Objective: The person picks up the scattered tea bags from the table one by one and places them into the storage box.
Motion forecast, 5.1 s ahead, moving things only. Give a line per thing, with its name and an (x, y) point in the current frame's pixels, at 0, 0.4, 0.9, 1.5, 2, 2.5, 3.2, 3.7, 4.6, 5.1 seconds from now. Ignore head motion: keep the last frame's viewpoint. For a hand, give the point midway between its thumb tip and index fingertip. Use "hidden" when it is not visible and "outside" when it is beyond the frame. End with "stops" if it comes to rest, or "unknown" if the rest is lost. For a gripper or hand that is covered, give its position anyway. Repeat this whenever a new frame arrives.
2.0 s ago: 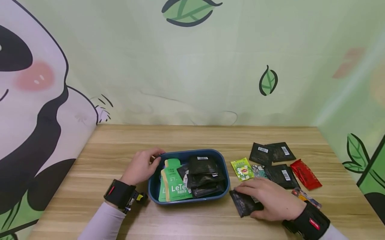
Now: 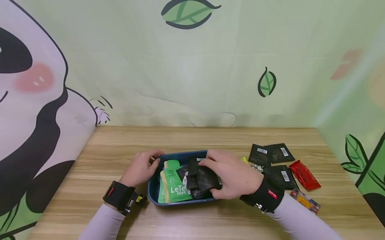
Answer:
black tea bag: (208, 179) (200, 182) stops
black tea bag: (282, 176) (282, 176) (282, 176) (282, 176) (275, 179) (270, 178) (232, 163) (205, 163) (200, 162) (200, 162)
right hand: (202, 174) (194, 176) (213, 173) (254, 173) (258, 175) (253, 174) (220, 159) (196, 159) (222, 163) (249, 175)

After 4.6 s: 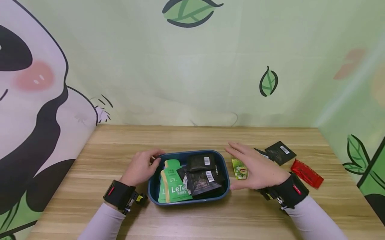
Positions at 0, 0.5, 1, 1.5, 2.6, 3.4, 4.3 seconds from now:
black tea bag: (273, 180) (273, 180) (271, 182) (258, 175) (167, 188) (170, 189) (170, 189)
right hand: (222, 162) (250, 175) (257, 177) (245, 171) (164, 184) (203, 173) (245, 191)

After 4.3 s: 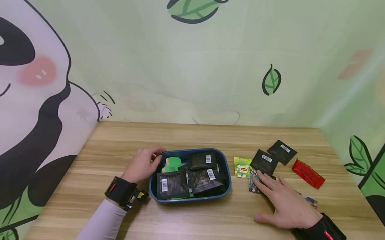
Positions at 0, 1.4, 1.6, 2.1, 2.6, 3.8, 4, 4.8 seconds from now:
teal floral-patterned tea bag: (256, 182) (248, 179) (235, 174) (182, 180) (175, 183) (177, 186) stops
dark tea bag with orange label: (310, 202) (310, 202) (310, 202) (310, 202) (310, 202) (298, 205) (297, 205) (303, 205)
blue storage box: (190, 175) (190, 175) (193, 177) (196, 178) stops
right hand: (246, 190) (238, 175) (226, 169) (179, 174) (171, 178) (256, 181) (274, 192) (282, 196)

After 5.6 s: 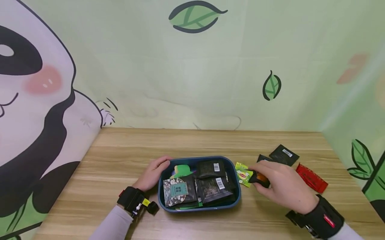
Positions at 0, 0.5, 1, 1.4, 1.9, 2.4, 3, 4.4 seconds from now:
dark tea bag with orange label: (260, 178) (197, 169) (173, 174) (182, 169) stops
black tea bag: (284, 156) (284, 156) (284, 156) (284, 156) (284, 156) (281, 155) (282, 155) (220, 145)
right hand: (244, 174) (190, 166) (173, 173) (193, 169) (240, 153) (266, 149) (271, 150) (213, 140)

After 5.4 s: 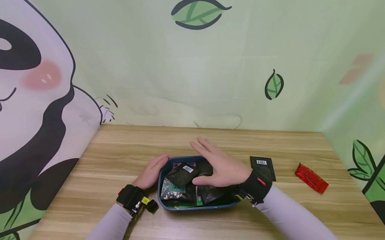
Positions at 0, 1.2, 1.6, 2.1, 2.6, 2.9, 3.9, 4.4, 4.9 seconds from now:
black tea bag: (263, 167) (263, 168) (262, 167) (267, 166) (221, 166) (196, 178) (181, 182) stops
right hand: (191, 158) (250, 164) (255, 165) (264, 162) (225, 159) (198, 168) (224, 163) (235, 160) (232, 167)

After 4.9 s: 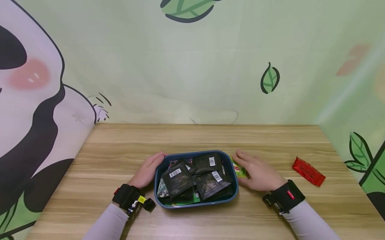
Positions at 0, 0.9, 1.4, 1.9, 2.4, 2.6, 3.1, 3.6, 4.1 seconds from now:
yellow-green Lipton tea bag: (240, 169) (244, 161) (234, 160) (199, 168) stops
right hand: (229, 163) (237, 158) (228, 154) (194, 163) (202, 169) (214, 166) (259, 160) (288, 162) (290, 165)

